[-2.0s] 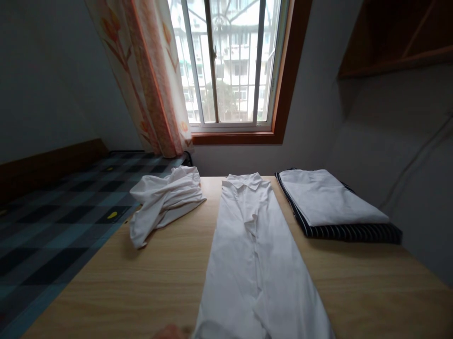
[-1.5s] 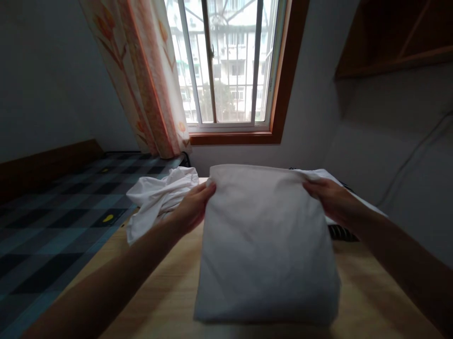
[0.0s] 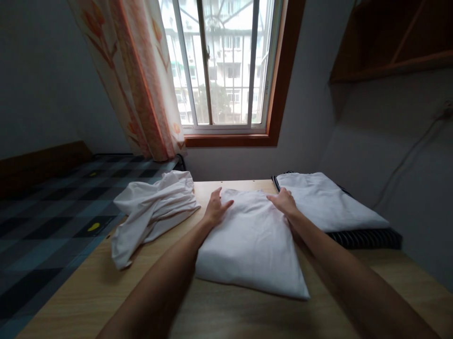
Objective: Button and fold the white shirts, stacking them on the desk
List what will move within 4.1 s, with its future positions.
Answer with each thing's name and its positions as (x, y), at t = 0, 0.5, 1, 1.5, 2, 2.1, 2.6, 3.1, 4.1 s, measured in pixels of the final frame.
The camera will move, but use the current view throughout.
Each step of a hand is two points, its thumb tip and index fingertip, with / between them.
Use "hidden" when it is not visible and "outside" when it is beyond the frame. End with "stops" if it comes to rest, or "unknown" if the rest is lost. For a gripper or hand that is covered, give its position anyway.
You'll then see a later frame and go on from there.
white button-up shirt: (251, 241) (250, 238) (250, 237) (247, 243) (252, 241) (250, 241) (246, 243) (246, 239) (327, 193)
left hand: (231, 201)/(222, 189) (218, 195)/(216, 196) (222, 188)/(220, 183) (237, 203)/(232, 196) (232, 200)/(225, 194) (232, 201)/(225, 193) (232, 213)/(228, 203) (214, 222)/(212, 221) (305, 206)/(294, 190)
right hand: (267, 197)/(276, 191) (271, 192)/(270, 190) (263, 181)/(265, 178) (241, 194)/(237, 193) (262, 206)/(265, 196) (264, 206)/(266, 196) (254, 220)/(257, 207) (284, 231)/(283, 230) (361, 189)/(362, 178)

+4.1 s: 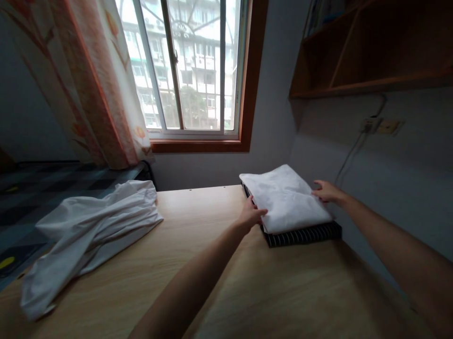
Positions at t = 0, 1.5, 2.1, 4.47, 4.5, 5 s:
white button-up shirt: (287, 199) (253, 215) stops
white button-up shirt: (92, 231) (105, 230) (185, 265) (197, 271) stops
left hand: (267, 213)/(259, 198) (145, 234)/(146, 235) (173, 278)/(166, 239) (142, 221)/(145, 219) (147, 223)/(151, 221) (139, 263)/(140, 268)
right hand: (314, 193)/(314, 183) (277, 205)/(276, 200) (224, 245)/(225, 235) (242, 196)/(245, 194) (243, 198)/(246, 196) (258, 212)/(267, 192)

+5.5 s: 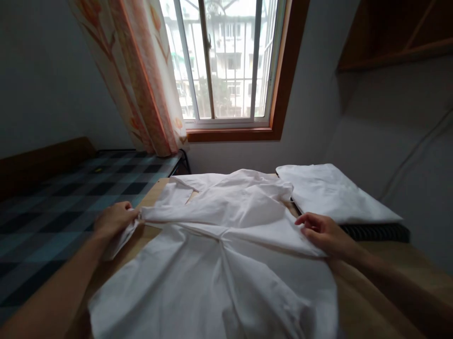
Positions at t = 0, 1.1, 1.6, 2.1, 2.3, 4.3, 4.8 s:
white button-up shirt: (225, 243) hidden hidden (239, 229) (230, 227) (236, 249) (236, 245)

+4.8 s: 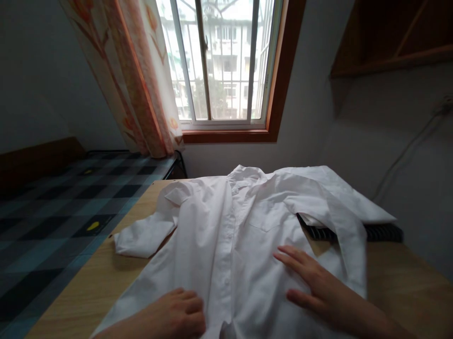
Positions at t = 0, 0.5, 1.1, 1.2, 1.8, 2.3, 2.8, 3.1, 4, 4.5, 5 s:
white button-up shirt: (235, 250) (239, 249) (239, 244) (241, 244) (240, 245) (241, 241) (241, 238) (245, 239) (245, 238) (242, 239) (240, 240)
right hand: (288, 298)/(274, 261) (322, 310)/(299, 278) (263, 212)/(262, 200) (264, 212)/(262, 200) (264, 213)/(263, 201) (261, 182)/(264, 183) (263, 179)/(262, 181) (266, 175)/(267, 175) (265, 175)/(267, 174) (267, 180)/(270, 177) (271, 171)/(273, 169)

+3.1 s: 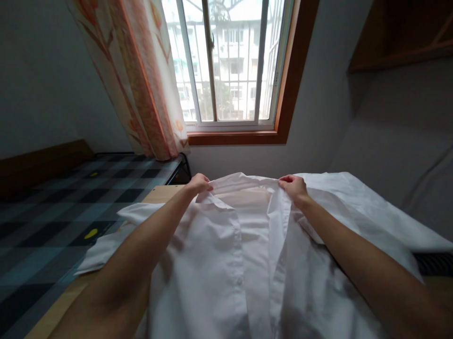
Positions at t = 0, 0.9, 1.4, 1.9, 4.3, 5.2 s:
white button-up shirt: (253, 259) (254, 259) (249, 259) (248, 261) hidden (244, 250)
left hand: (213, 189)/(212, 186) (202, 186)/(205, 183) (200, 189)/(191, 196) (196, 183)/(191, 182) unknown
right hand: (278, 183)/(278, 182) (277, 182)/(279, 181) (278, 188)/(282, 184) (283, 178)/(286, 175) unknown

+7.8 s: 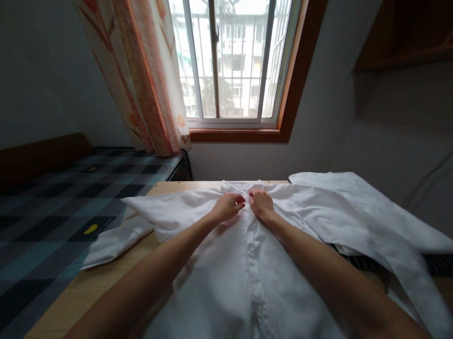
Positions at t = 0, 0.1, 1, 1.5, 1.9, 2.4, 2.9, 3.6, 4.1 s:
left hand: (244, 205)/(246, 205) (241, 196)/(242, 196) (244, 192)/(242, 193) (242, 191)/(243, 193) (242, 192)/(245, 195) (244, 193)/(247, 195) (245, 193)/(246, 192) (242, 194)/(244, 194) (239, 192)/(243, 193)
right hand: (252, 198)/(248, 196) (254, 195)/(249, 196) (251, 192)/(247, 192) (250, 194)/(245, 192) (249, 192)/(245, 195) (250, 194)/(248, 194) (250, 193)/(247, 195) (253, 191)/(251, 192) (250, 226)/(244, 212)

